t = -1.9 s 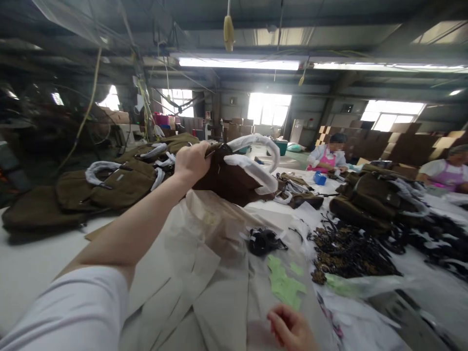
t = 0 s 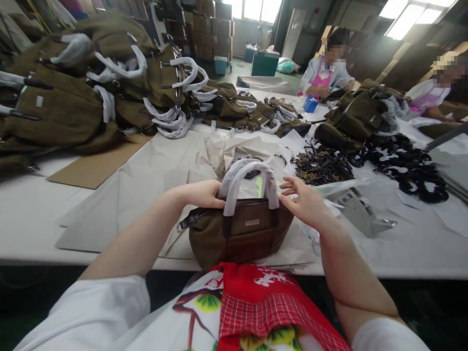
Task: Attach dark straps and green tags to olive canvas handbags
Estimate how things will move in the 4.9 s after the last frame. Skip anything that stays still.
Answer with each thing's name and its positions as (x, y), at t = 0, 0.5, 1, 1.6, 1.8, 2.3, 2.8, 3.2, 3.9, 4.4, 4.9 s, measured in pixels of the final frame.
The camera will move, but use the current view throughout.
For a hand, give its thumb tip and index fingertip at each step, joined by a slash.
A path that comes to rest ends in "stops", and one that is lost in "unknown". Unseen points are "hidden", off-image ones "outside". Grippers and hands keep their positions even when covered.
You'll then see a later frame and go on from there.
olive canvas handbag with white-wrapped handles: (240, 229) (257, 242) (257, 240) (262, 216) (259, 216) (256, 214) (252, 217) (242, 220) (242, 225) (245, 217) (244, 218)
small green tags: hidden hidden hidden hidden hidden hidden hidden hidden hidden (313, 150) (284, 162)
left hand: (232, 206)/(234, 204) (245, 241)/(249, 245) (249, 217)/(248, 220) (254, 201)/(251, 202) (254, 199)/(250, 200) (249, 194)/(245, 195) (251, 207)/(246, 202) (236, 204)/(235, 198) (226, 215)/(229, 213) (227, 207)/(228, 202) (232, 208)/(231, 201)
right hand: (279, 198)/(279, 185) (344, 205)/(307, 205) (282, 254)/(272, 251) (248, 239)/(244, 239) (246, 233)/(245, 243) (267, 214)/(262, 213) (253, 227)/(252, 226) (249, 241)/(249, 243) (277, 186)/(281, 186) (309, 161)/(303, 163) (286, 168)/(287, 171)

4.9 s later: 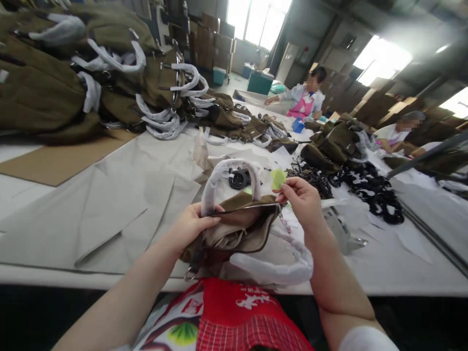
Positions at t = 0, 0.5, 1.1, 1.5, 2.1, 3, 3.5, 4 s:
olive canvas handbag with white-wrapped handles: (234, 232) (225, 239) (216, 265) stops
small green tags: (278, 178) (275, 182) (235, 218) (227, 216) (229, 218) (231, 214) (230, 217) (233, 230)
left hand: (223, 220)/(222, 213) (210, 228)/(211, 222) (226, 242)/(228, 244) (224, 215)/(221, 227) (226, 222)/(222, 228) (220, 221)/(219, 212) (219, 218)/(220, 220) (222, 227)/(226, 228)
right hand: (280, 185)/(280, 187) (279, 188)/(279, 185) (245, 219)/(242, 216) (239, 220)/(240, 222) (233, 221)/(238, 224) (240, 208)/(237, 218) (243, 212)/(240, 213) (231, 219)/(235, 228)

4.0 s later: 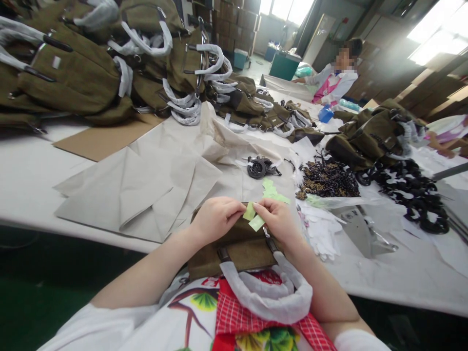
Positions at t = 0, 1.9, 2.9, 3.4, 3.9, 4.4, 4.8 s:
olive canvas handbag with white-wrapped handles: (235, 248) (235, 248) (263, 216) (265, 205) (269, 206) (269, 205) (267, 211)
right hand: (252, 205)/(254, 215) (295, 192)/(294, 192) (264, 212)/(257, 214) (261, 220)/(254, 221) (259, 213)/(256, 213) (264, 215)/(262, 213) (272, 210)/(265, 208)

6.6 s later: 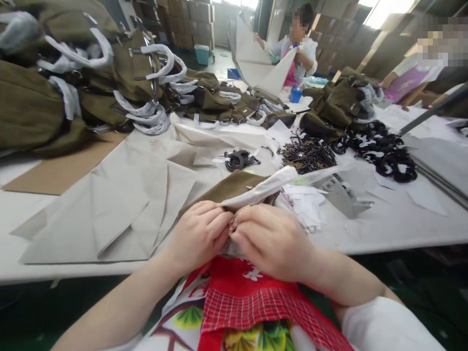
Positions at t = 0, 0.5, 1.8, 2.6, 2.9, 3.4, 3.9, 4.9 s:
olive canvas handbag with white-wrapped handles: (230, 200) (206, 247) (210, 243) (199, 244) (202, 243) (203, 246) stops
thin tag string: hidden hidden hidden (233, 215) (263, 178) (229, 220) (232, 227) (229, 232)
left hand: (233, 228)/(232, 227) (229, 207)/(219, 222) (242, 229)/(235, 242) (237, 229)/(238, 234) (238, 227)/(234, 237) (231, 223)/(226, 236) (228, 221)/(228, 233) (230, 221)/(227, 232)
right hand: (237, 243)/(237, 249) (224, 219)/(228, 229) (282, 221)/(279, 223) (238, 200)/(239, 205) (272, 178)/(276, 172) (233, 220)/(232, 221) (239, 229)/(239, 236) (233, 231)/(234, 240)

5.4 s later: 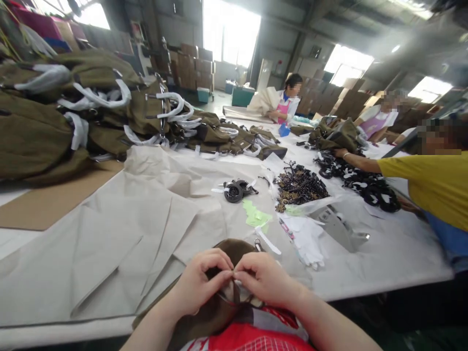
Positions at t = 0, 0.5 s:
thin tag string: (233, 273) (230, 258)
left hand: (234, 271)/(230, 282) (223, 247)/(224, 258)

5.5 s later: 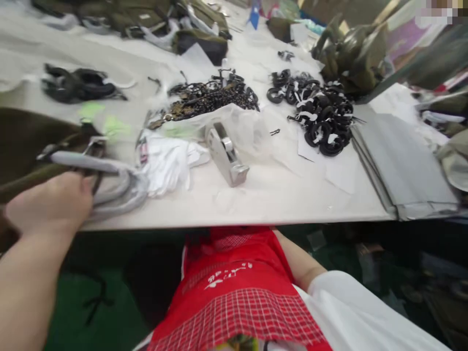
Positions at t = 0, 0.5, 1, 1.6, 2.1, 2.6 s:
olive canvas handbag with white-wrapped handles: hidden outside outside (13, 178) hidden hidden

